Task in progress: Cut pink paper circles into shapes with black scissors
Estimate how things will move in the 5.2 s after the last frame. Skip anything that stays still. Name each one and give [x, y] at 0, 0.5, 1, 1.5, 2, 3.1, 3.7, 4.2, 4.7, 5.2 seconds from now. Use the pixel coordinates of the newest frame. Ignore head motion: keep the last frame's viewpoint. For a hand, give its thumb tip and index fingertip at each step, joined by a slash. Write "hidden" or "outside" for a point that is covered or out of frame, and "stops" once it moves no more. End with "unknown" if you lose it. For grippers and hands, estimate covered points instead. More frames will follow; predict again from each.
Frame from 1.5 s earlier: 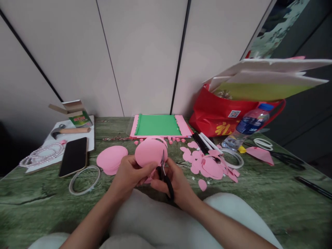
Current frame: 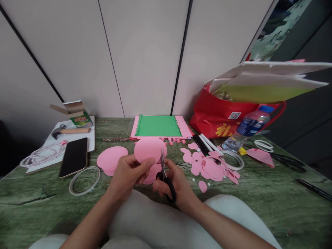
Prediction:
left hand: [156, 160]/[149, 172] [157, 162]/[150, 170] [155, 161]/[147, 169] [157, 163]/[152, 172] [156, 164]/[155, 167] [157, 162]/[151, 171] stops

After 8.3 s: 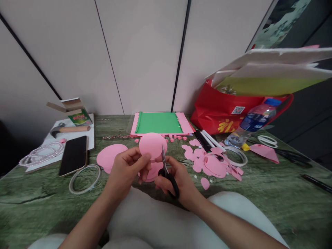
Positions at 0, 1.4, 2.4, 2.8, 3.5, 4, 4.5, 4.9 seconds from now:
pink paper circle: [153, 146] [153, 150] [152, 149] [153, 152] [154, 151] [154, 149] [152, 152] [154, 153]
left hand: [153, 155]/[150, 161] [155, 158]/[151, 165] [157, 159]/[154, 167] [157, 163]/[154, 170] [157, 160]/[152, 167] [155, 157]/[150, 164] [155, 159]/[151, 169] [158, 162]/[155, 171]
right hand: [152, 180]/[156, 164] [151, 186]/[161, 166] [148, 186]/[154, 168] [148, 189]/[156, 164] [150, 188]/[159, 165] [150, 187]/[158, 165] [147, 190]/[155, 168] [149, 188]/[156, 167]

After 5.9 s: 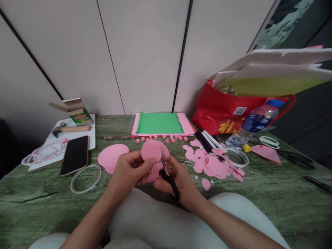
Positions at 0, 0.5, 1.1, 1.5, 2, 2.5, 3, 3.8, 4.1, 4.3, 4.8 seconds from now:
left hand: [156, 159]/[151, 169] [156, 157]/[151, 168] [160, 163]/[155, 172] [159, 161]/[155, 170] [158, 160]/[153, 169] [152, 155]/[147, 163] [154, 157]/[151, 172] [158, 160]/[153, 175] [155, 158]/[150, 172] [153, 157]/[150, 169] [144, 150]/[146, 157]

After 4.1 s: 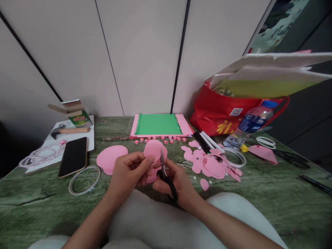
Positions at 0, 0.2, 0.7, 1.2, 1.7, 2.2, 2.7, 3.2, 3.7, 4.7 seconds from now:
black-handled scissors: [164, 174] [164, 174] [164, 174] [164, 176] [163, 175] [163, 176] [162, 177] [164, 174] [174, 162] [176, 156]
pink paper circle: [155, 151] [155, 150] [155, 148] [157, 151] [158, 152] [157, 152] [152, 153] [155, 156] [154, 164] [152, 169]
left hand: [153, 158]/[149, 172] [152, 157]/[148, 169] [143, 151]/[145, 157] [157, 162]/[152, 176] [156, 161]/[152, 175] [149, 155]/[148, 166] [152, 159]/[150, 173] [155, 160]/[151, 173] [151, 154]/[147, 165] [149, 159]/[147, 161]
right hand: [151, 189]/[156, 171] [150, 187]/[155, 170] [150, 187]/[155, 172] [152, 191]/[154, 173] [153, 191]/[154, 175] [149, 191]/[156, 178] [149, 191]/[155, 179] [151, 185]/[157, 176] [161, 161]/[165, 163] [165, 155]/[171, 151]

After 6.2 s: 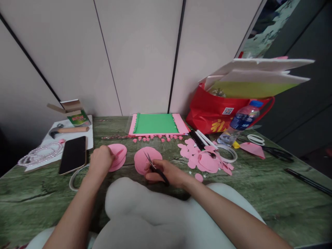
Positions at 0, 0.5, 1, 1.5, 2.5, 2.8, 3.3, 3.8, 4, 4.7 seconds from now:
black-handled scissors: [155, 169] [162, 159] [171, 150] [156, 168] [160, 166] stops
pink paper circle: [116, 154] [139, 138] [153, 147] [143, 137] [142, 143] stops
left hand: [116, 156]/[114, 160] [133, 143]/[131, 144] [153, 159]/[151, 164] [148, 149]/[148, 157] [153, 155]/[150, 165] stops
right hand: [147, 176]/[147, 170] [151, 161]/[153, 155] [159, 152]/[164, 149] [146, 182]/[149, 169] [150, 171]/[153, 167] stops

